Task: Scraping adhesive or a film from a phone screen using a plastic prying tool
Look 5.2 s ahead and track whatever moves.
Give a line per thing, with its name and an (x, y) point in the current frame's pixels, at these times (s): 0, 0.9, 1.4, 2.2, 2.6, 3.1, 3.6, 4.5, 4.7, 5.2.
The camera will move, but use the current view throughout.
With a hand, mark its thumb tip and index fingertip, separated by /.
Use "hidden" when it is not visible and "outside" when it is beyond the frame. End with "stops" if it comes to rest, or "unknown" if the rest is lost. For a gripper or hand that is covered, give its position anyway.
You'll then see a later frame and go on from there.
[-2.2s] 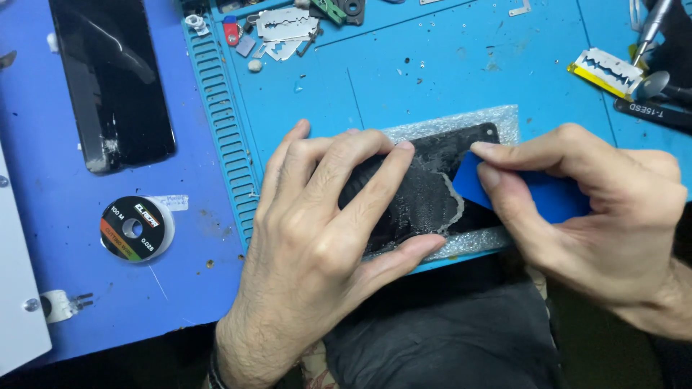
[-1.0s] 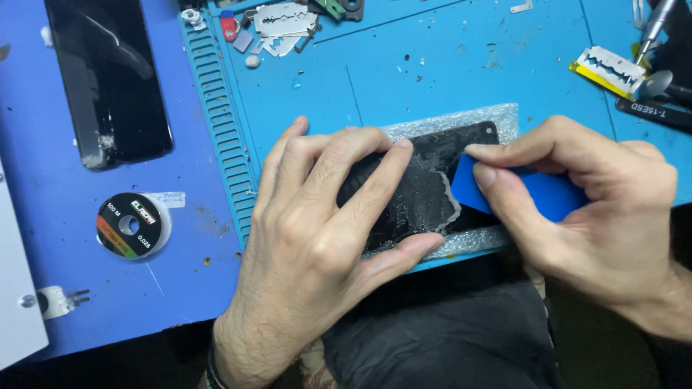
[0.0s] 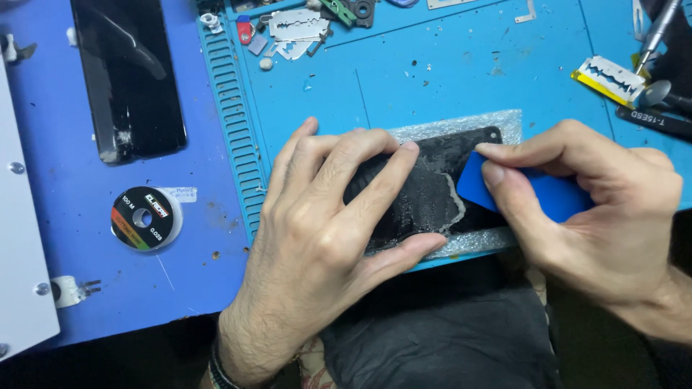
blue plastic prying card: (526, 189) (518, 192) (520, 190) (518, 218) (505, 218) (509, 218) (484, 212) (496, 210) (509, 205) (511, 208)
left hand: (446, 236)/(411, 151) (447, 236)/(413, 152) (446, 236)/(412, 149) (437, 238)/(402, 156) (438, 242)/(397, 163) (431, 240)/(393, 170) (432, 234)/(388, 168) (432, 233)/(386, 174) (432, 234)/(378, 184) (430, 239)/(374, 196)
right hand: (490, 163)/(491, 155) (480, 166)/(480, 160) (483, 166)/(484, 157) (550, 263)/(486, 228) (517, 260)/(477, 245) (542, 268)/(478, 239) (521, 257)/(459, 228) (524, 258)/(466, 231) (549, 262)/(483, 232) (564, 268)/(484, 234)

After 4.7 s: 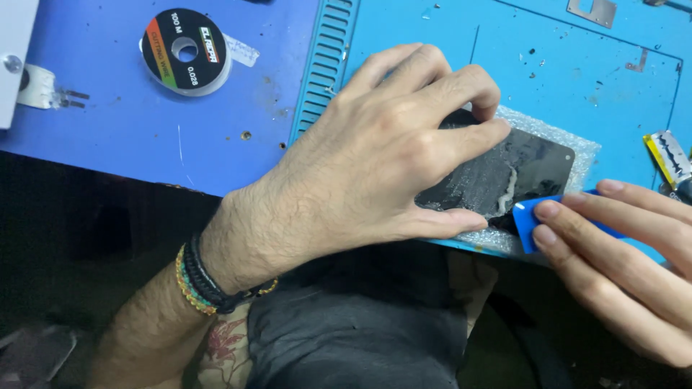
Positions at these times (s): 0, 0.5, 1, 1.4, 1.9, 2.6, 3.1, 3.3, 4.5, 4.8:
blue plastic prying card: (568, 219) (566, 223) (559, 220) (566, 223) (561, 220) (559, 210) (564, 212) (555, 206) (567, 222) (567, 224)
left hand: (487, 215)/(478, 139) (486, 218)/(469, 148) (487, 221)/(468, 150) (485, 222)/(469, 149) (486, 221)/(470, 147) (488, 220)/(472, 143) (484, 221)/(473, 141) (484, 221)/(468, 144) (482, 223)/(488, 135) (482, 223)/(490, 138)

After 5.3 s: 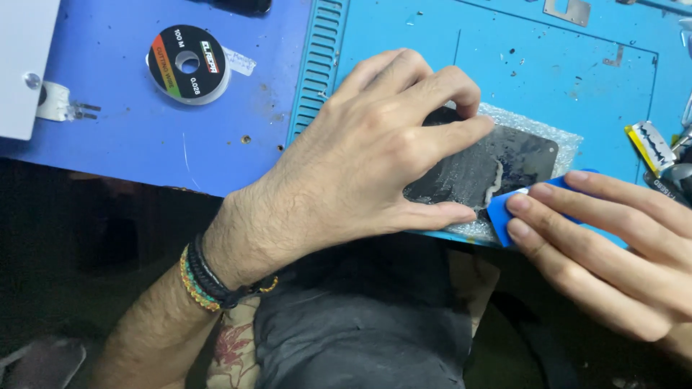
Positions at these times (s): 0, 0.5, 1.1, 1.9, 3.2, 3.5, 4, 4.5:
blue plastic prying card: (543, 209) (535, 207) (536, 209) (535, 211) (540, 213) (543, 216) (526, 221) (528, 218)
left hand: (473, 214)/(477, 128) (472, 207)/(475, 129) (475, 209)/(477, 128) (470, 211)/(470, 135) (474, 213)/(454, 140) (473, 213)/(460, 137) (476, 216)/(444, 149) (474, 215)/(450, 146)
right hand: (548, 261)/(505, 225) (540, 254)/(500, 222) (537, 249)/(500, 224) (531, 255)/(501, 225) (542, 267)/(502, 227) (553, 273)/(507, 232) (539, 287)/(493, 236) (533, 278)/(493, 231)

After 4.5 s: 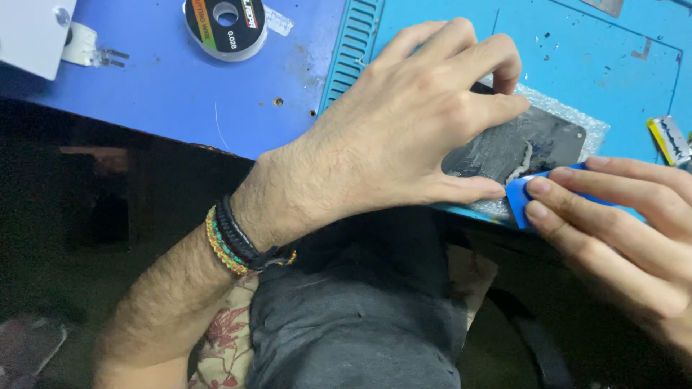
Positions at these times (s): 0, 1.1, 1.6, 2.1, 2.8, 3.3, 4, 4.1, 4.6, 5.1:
blue plastic prying card: (561, 196) (588, 203) (565, 205) (550, 204) (558, 206) (540, 201) (549, 205) (547, 205) (558, 207) (547, 205)
left hand: (505, 192)/(493, 117) (517, 182)/(500, 120) (503, 174)/(490, 120) (503, 164)/(482, 125) (503, 167)/(488, 121) (502, 163)/(493, 117) (501, 170)/(475, 128) (504, 167)/(476, 125) (499, 169)/(497, 111) (501, 170)/(507, 105)
right hand: (562, 255)/(523, 208) (578, 280)/(553, 212) (577, 266)/(532, 217) (566, 266)/(518, 216) (562, 264)/(531, 217) (551, 253)/(511, 215) (556, 262)/(523, 219) (558, 265)/(519, 218) (552, 258)/(541, 222) (551, 263)/(524, 219)

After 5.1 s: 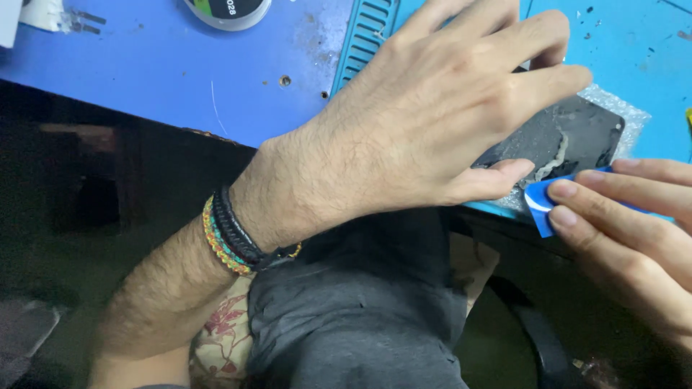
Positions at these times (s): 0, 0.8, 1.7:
blue plastic prying card: (581, 200) (592, 204) (595, 203)
left hand: (534, 160)/(556, 86) (544, 157)/(524, 100) (538, 164)/(526, 102)
right hand: (580, 262)/(554, 214) (619, 262)/(563, 222) (607, 274)/(565, 218)

